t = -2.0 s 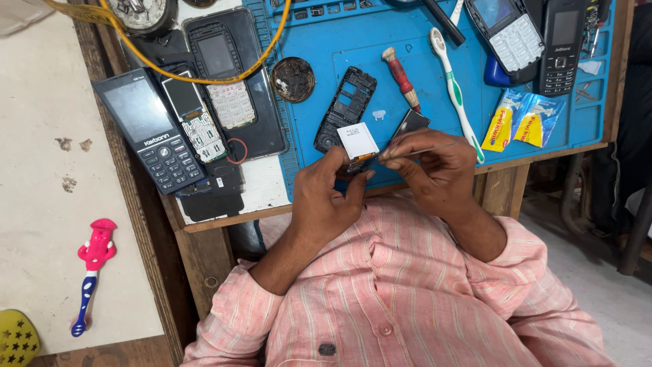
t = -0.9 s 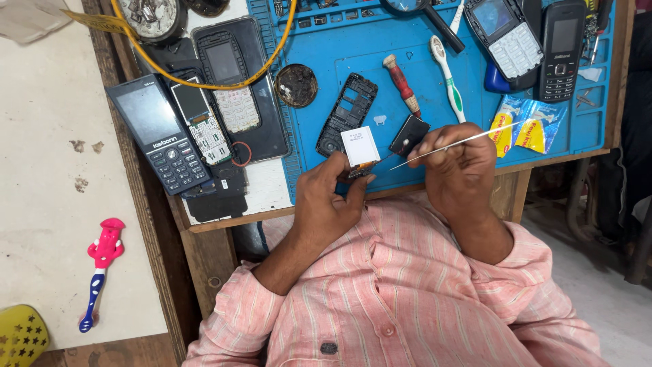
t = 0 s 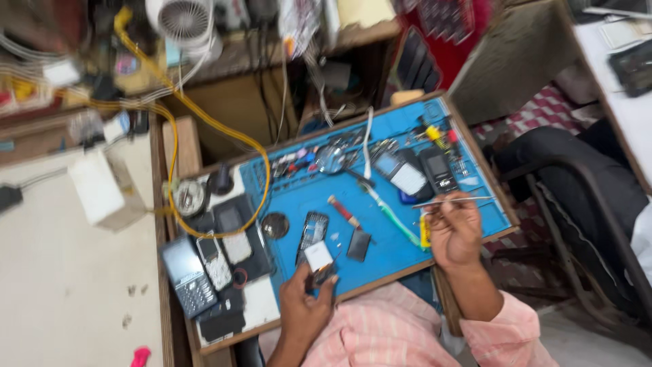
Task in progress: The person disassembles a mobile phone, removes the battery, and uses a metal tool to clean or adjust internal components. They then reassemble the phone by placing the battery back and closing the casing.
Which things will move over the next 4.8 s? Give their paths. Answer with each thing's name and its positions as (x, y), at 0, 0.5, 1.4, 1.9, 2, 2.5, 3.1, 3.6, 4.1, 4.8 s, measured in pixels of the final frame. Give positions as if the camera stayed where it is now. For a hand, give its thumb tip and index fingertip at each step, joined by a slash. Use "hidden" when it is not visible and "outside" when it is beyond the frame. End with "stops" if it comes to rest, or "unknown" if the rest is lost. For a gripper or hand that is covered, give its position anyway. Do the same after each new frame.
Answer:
metal tweezers: (451, 201) (450, 198) (448, 200) (440, 204) (433, 208) (379, 266) (377, 270) (367, 292) (372, 286) (378, 280)
black phone casing: (313, 236) (318, 231) (305, 245) (307, 241) (308, 240) (307, 245) stops
left hand: (331, 277)/(322, 275) (335, 267)/(320, 260) (327, 282)/(320, 258) (322, 275)/(321, 259) (321, 277)/(321, 261) (333, 282)/(325, 267) (335, 283)/(328, 268) (336, 284)/(325, 269) (337, 282)/(328, 280) (338, 284)/(329, 278)
right hand: (448, 206)/(451, 199) (444, 204)/(447, 196) (442, 203)/(444, 200) (431, 207)/(437, 204) (424, 213)/(429, 208) (363, 263)/(373, 258) (357, 267)/(366, 262) (350, 278)/(353, 277) (355, 278)/(359, 275) (359, 278)/(362, 272)

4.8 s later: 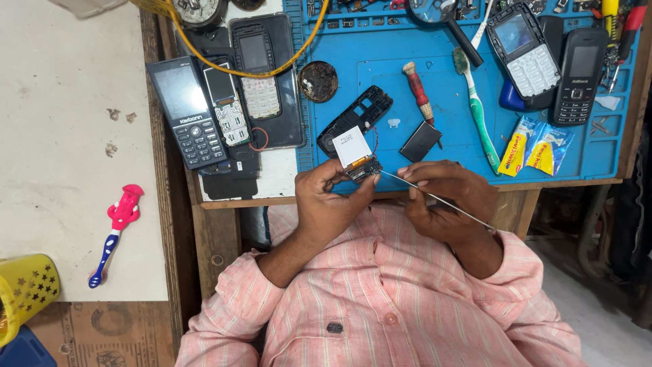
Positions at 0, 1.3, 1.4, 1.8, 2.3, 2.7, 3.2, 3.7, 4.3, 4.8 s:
metal tweezers: (438, 199) (446, 181) (431, 186) (427, 196) (420, 190) (416, 189) (450, 182) (422, 187) (467, 168) (453, 112)
left hand: (375, 179)/(367, 167) (370, 174)/(358, 156) (368, 176)/(357, 155) (363, 176)/(356, 150) (362, 179)/(357, 155) (361, 178)/(358, 156) (364, 176)/(358, 154) (364, 176)/(359, 156) (368, 174)/(355, 149) (367, 177)/(352, 138)
right hand: (410, 184)/(423, 181) (421, 168)/(434, 166) (415, 173)/(421, 176) (412, 177)/(410, 184) (400, 174)/(400, 179) (396, 173)/(394, 177) (421, 175)/(429, 169) (396, 175)/(401, 177) (451, 157)/(463, 149) (451, 143)/(463, 112)

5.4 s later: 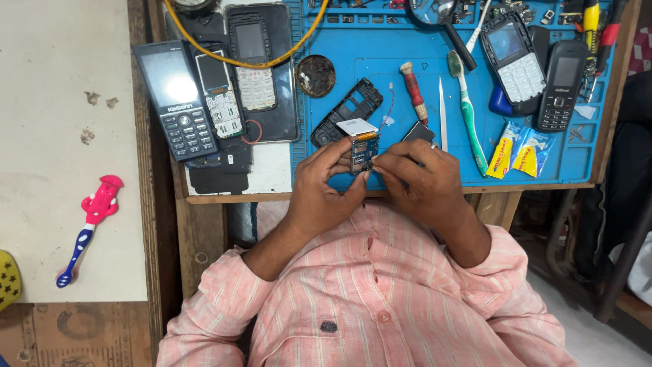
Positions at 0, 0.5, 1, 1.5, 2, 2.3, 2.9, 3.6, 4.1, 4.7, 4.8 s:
phone circuit board with white-backed display: (362, 144) (363, 143) (365, 143) (364, 144) (366, 144) (366, 147) (372, 149) (376, 154) stops
black phone casing: (347, 114) (347, 113) (347, 113) (346, 114) (347, 114) (348, 114) (349, 113) (358, 119) (359, 120) (367, 126) (367, 128)
left hand: (365, 172)/(357, 134) (365, 174)/(358, 136) (366, 175)/(360, 136) (367, 176)/(360, 136) (367, 177)/(358, 140) (366, 178)/(358, 143) (368, 178)/(364, 151) (371, 183)/(367, 160) stops
right hand: (377, 167)/(378, 160) (378, 168)/(380, 161) (379, 168)/(380, 162) (378, 169)/(378, 163) (378, 169)/(381, 164) (379, 169)/(381, 164) (384, 171)/(390, 170) (400, 172)/(389, 172) stops

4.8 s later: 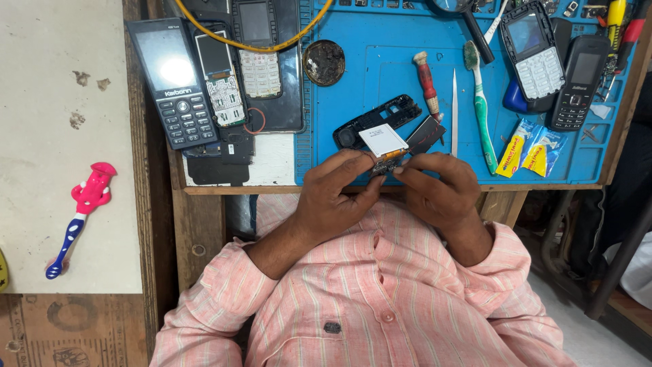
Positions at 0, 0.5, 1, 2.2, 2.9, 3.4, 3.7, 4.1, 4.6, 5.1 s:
phone circuit board with white-backed display: (386, 150) (386, 150) (385, 151) (373, 144) (371, 134) (353, 133) (354, 130) (349, 131) (350, 133) (356, 128)
black phone casing: (378, 121) (379, 122) (378, 122) (391, 115) (392, 110) (388, 111) (388, 109) (382, 108) (384, 114) (390, 108)
left hand: (380, 179)/(378, 158) (379, 177)/(376, 157) (377, 174)/(376, 156) (371, 166)/(369, 144) (368, 158)/(363, 138) (356, 154)/(352, 137) (356, 149)/(352, 132) (351, 148)/(347, 131) (353, 150)/(349, 133) (359, 145)/(355, 132)
right hand: (407, 168)/(400, 171) (393, 174)/(415, 166) (394, 174)/(422, 167) (390, 180)/(415, 169) (392, 170)/(406, 157) (636, 135)/(645, 130) (616, 140)/(629, 130) (634, 140)/(646, 130) (619, 120)/(634, 104) (608, 120)/(625, 106)

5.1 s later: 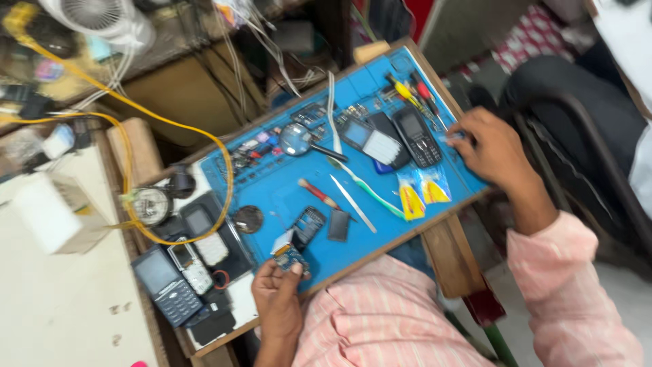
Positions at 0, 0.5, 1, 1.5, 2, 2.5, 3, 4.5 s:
phone circuit board with white-backed display: (289, 255) (282, 243) (277, 236) (279, 230) (280, 238) (280, 252) (287, 256) (290, 257)
black phone casing: (305, 229) (295, 220) (293, 214) (294, 210) (297, 215) (298, 224) (304, 231) (304, 232)
small white plastic scrap: (450, 137) (462, 130) (467, 128) (470, 126) (472, 127) (449, 158) (382, 226) (382, 228)
left hand: (297, 265)/(291, 258) (288, 249)/(283, 241) (286, 239)/(279, 234) (286, 240)/(279, 232) (288, 242)/(283, 234) (292, 267)/(285, 264) (296, 265)/(291, 260) (301, 269)/(294, 264)
right hand: (451, 145)/(450, 133) (464, 140)/(465, 124) (466, 136)/(468, 124) (469, 137)/(472, 123) (470, 135)/(475, 119) (449, 166)/(457, 155) (390, 227)/(387, 222) (391, 228)/(386, 224)

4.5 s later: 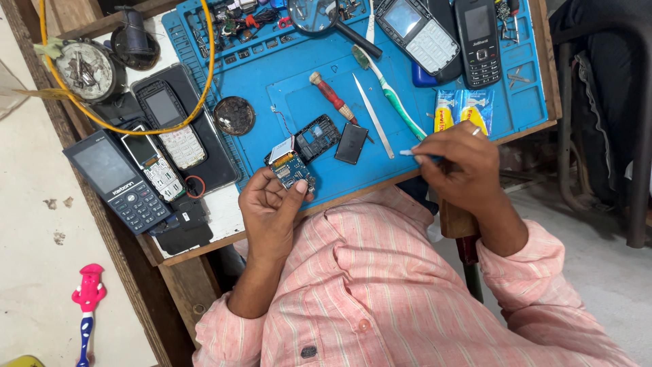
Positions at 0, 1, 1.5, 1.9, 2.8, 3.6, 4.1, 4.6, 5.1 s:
metal tweezers: (374, 116) (374, 116) (374, 116) (366, 121) (384, 115) (360, 150) (362, 168) (372, 208) (375, 199)
small white plastic scrap: (406, 153) (414, 110) (408, 111) stops
right hand: (418, 155)/(417, 151) (429, 109)/(421, 100) (368, 132)/(368, 114) (367, 134)/(370, 107) (383, 118)/(383, 98) (353, 150)/(360, 144) (346, 169)/(353, 160) (341, 194)/(343, 190) (341, 186)/(345, 183)

